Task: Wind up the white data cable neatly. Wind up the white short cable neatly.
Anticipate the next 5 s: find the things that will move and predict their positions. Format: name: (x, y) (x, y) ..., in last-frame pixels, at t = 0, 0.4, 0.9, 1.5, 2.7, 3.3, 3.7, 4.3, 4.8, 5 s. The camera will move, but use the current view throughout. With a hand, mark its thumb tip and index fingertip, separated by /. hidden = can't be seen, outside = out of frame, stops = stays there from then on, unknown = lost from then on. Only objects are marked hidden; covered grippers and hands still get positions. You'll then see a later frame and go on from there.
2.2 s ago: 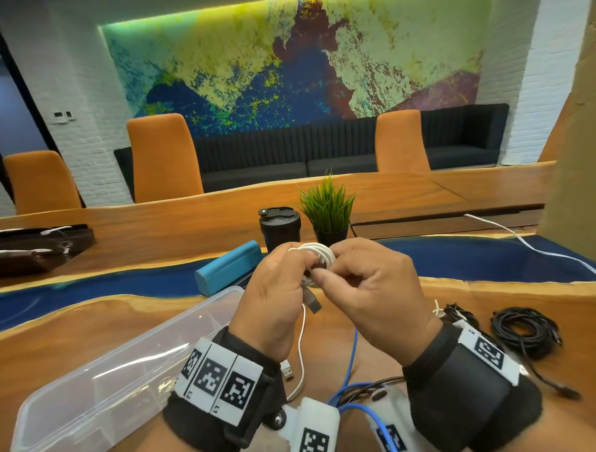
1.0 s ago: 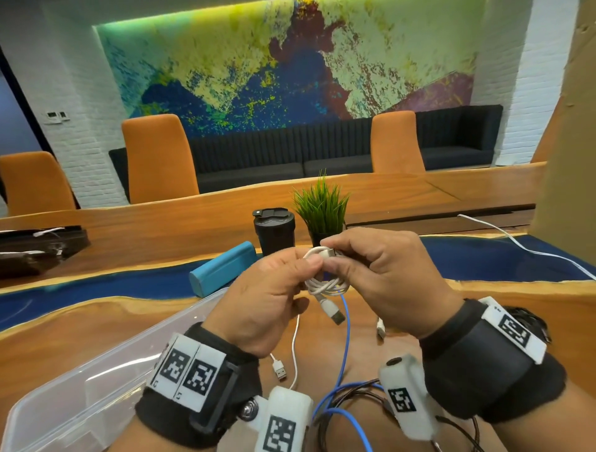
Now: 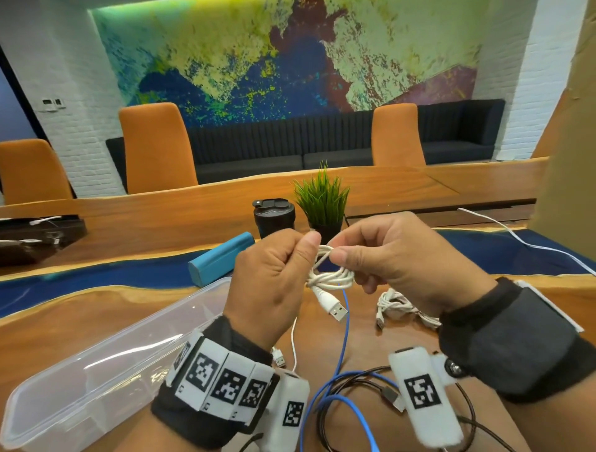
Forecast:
white data cable: (329, 273) (325, 268) (396, 246) (424, 332) hidden hidden (391, 320) stops
short white cable: (292, 343) (292, 343) (292, 343) (292, 343) (279, 246) (316, 205) (291, 202) (318, 248) (285, 239) (307, 246)
left hand: (314, 234)/(316, 265) (308, 244)/(309, 259) (321, 243)/(327, 245) (323, 295)/(320, 294) (270, 244)/(281, 255) (269, 228)/(287, 235) (269, 214)/(281, 219) (316, 250)/(328, 253) (273, 214)/(295, 218) (309, 248)/(319, 256)
right hand: (332, 254)/(329, 254) (326, 256)/(322, 257) (397, 215)/(392, 209) (419, 306)/(416, 308) (288, 231)/(292, 232) (376, 177)/(363, 178) (335, 233)/(322, 223) (322, 254)/(324, 262) (310, 273)/(291, 271) (302, 268)/(311, 280)

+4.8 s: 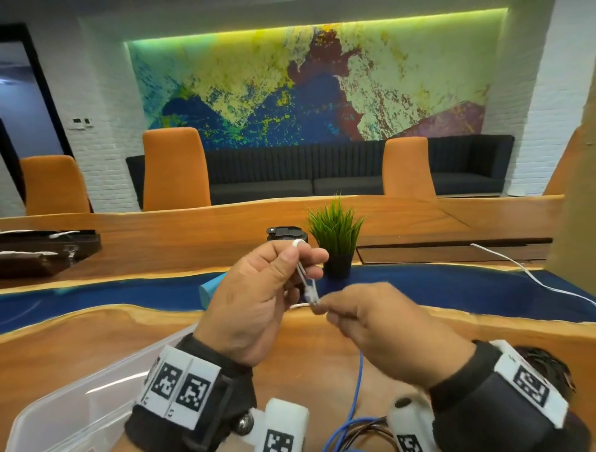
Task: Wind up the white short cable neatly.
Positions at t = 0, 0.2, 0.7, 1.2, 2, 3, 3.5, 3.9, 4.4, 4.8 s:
short white cable: (304, 275) (327, 283) (307, 266) (328, 267) (326, 274) (294, 262) (300, 252) (325, 272) (332, 292) (327, 295)
left hand: (294, 249)/(316, 256) (327, 285)/(336, 293) (299, 260)/(303, 270) (314, 269)/(325, 279) (307, 269)/(319, 282) (274, 255)/(283, 261) (283, 251)/(290, 252) (310, 266)/(319, 272) (322, 278)/(328, 289) (322, 277)/(317, 248)
right hand: (326, 309)/(307, 306) (320, 307)/(329, 319) (367, 261)/(362, 274) (335, 279)/(316, 275) (367, 263)/(363, 255) (366, 278)/(362, 277) (332, 299)/(329, 301) (332, 296)/(330, 297) (332, 300)/(336, 292) (331, 293)/(327, 284)

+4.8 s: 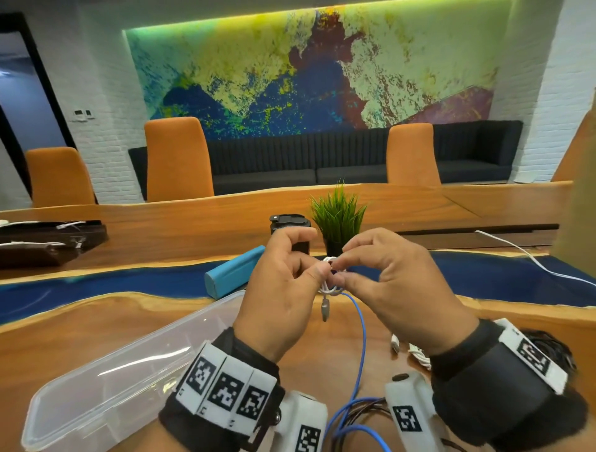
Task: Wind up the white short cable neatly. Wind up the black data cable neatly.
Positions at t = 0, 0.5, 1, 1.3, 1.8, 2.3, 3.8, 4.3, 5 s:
short white cable: (331, 279) (324, 277) (335, 290) (325, 292) (325, 305) (333, 290) (430, 279) (449, 343) (449, 343)
black data cable: (365, 417) (365, 417) (365, 417) (365, 417) (365, 417) (365, 417) (365, 417) (365, 417) outside
left hand: (325, 261)/(320, 232) (318, 258)/(318, 241) (332, 271)/(336, 262) (326, 281)/(328, 267) (330, 286)/(335, 287) (329, 274)/(333, 272) (346, 297)/(341, 297) (346, 307)/(338, 309) (350, 311)/(340, 310)
right hand: (334, 276)/(330, 268) (328, 276)/(335, 272) (337, 269)/(334, 280) (332, 269)/(332, 279) (339, 282)/(346, 298) (341, 278)/(329, 275) (444, 275)/(442, 276) (437, 316)/(431, 313) (388, 396)/(397, 390)

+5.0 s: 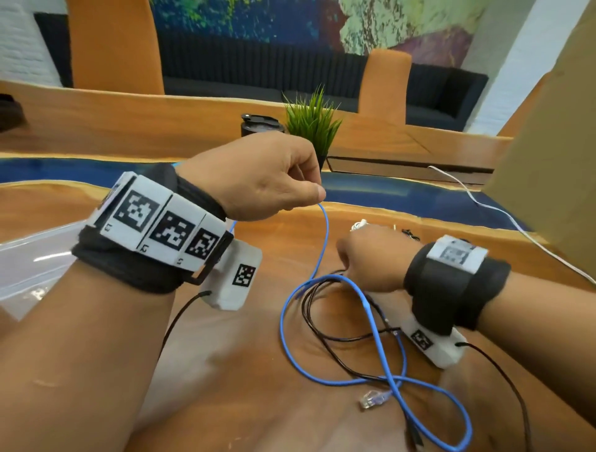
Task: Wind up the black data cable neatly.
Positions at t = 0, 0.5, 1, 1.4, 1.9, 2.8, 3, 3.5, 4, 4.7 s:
black data cable: (343, 317) (321, 120) (262, 75) (320, 23) (345, 49) (349, 91) (336, 103) (343, 81) (322, 59) (310, 72)
left hand: (329, 189)/(319, 190) (295, 97)/(299, 125) (295, 116)/(303, 131) (277, 100)/(292, 95) (289, 109)/(313, 119) (309, 153)/(324, 164) (305, 117)/(316, 122) (310, 143)/(318, 155) (289, 107)/(306, 114) (269, 81)/(283, 83)
right hand: (342, 274)/(350, 270) (320, 117)/(318, 100) (293, 146)/(292, 95) (338, 140)/(326, 137) (352, 126)/(344, 117) (342, 124)/(351, 121) (348, 124)/(337, 127) (337, 135)/(334, 136) (310, 174)/(309, 183) (328, 153)/(316, 157)

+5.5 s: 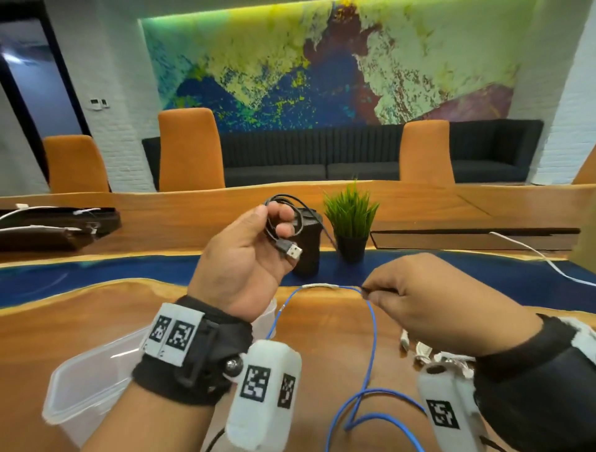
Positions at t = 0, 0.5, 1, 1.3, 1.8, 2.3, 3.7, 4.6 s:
black data cable: (288, 219) (315, 223) (347, 234) (358, 242) (358, 248) (303, 231) (339, 252) (348, 261)
left hand: (269, 209)/(283, 207) (294, 218)/(310, 228) (323, 230)/(339, 238) (333, 237)/(348, 240) (336, 244)/(351, 252) (283, 229)/(294, 236) (317, 236)/(332, 242) (336, 253)/(350, 244)
right hand: (369, 286)/(364, 300) (401, 229)/(394, 239) (397, 228)/(382, 219) (378, 238)/(357, 230) (348, 271)/(349, 271) (434, 219)/(425, 226) (368, 282)/(370, 282) (362, 257)/(354, 267)

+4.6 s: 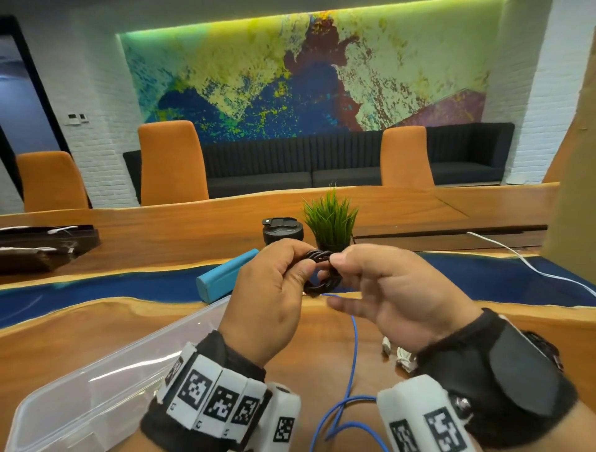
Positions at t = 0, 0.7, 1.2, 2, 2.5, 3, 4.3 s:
black data cable: (320, 270) (322, 302) (321, 293) (334, 288) (317, 283) (325, 295) (316, 272)
left hand: (309, 263)/(322, 253) (323, 285)/(326, 282) (315, 273)/(320, 276) (329, 277)/(335, 261) (307, 273)/(308, 268) (325, 282)/(336, 271) (319, 273)/(320, 272)
right hand: (333, 266)/(326, 276) (342, 252)/(343, 273) (343, 249)/(338, 258) (337, 279)/(342, 290) (360, 241)/(372, 268) (344, 278)/(352, 289) (327, 263)/(324, 250)

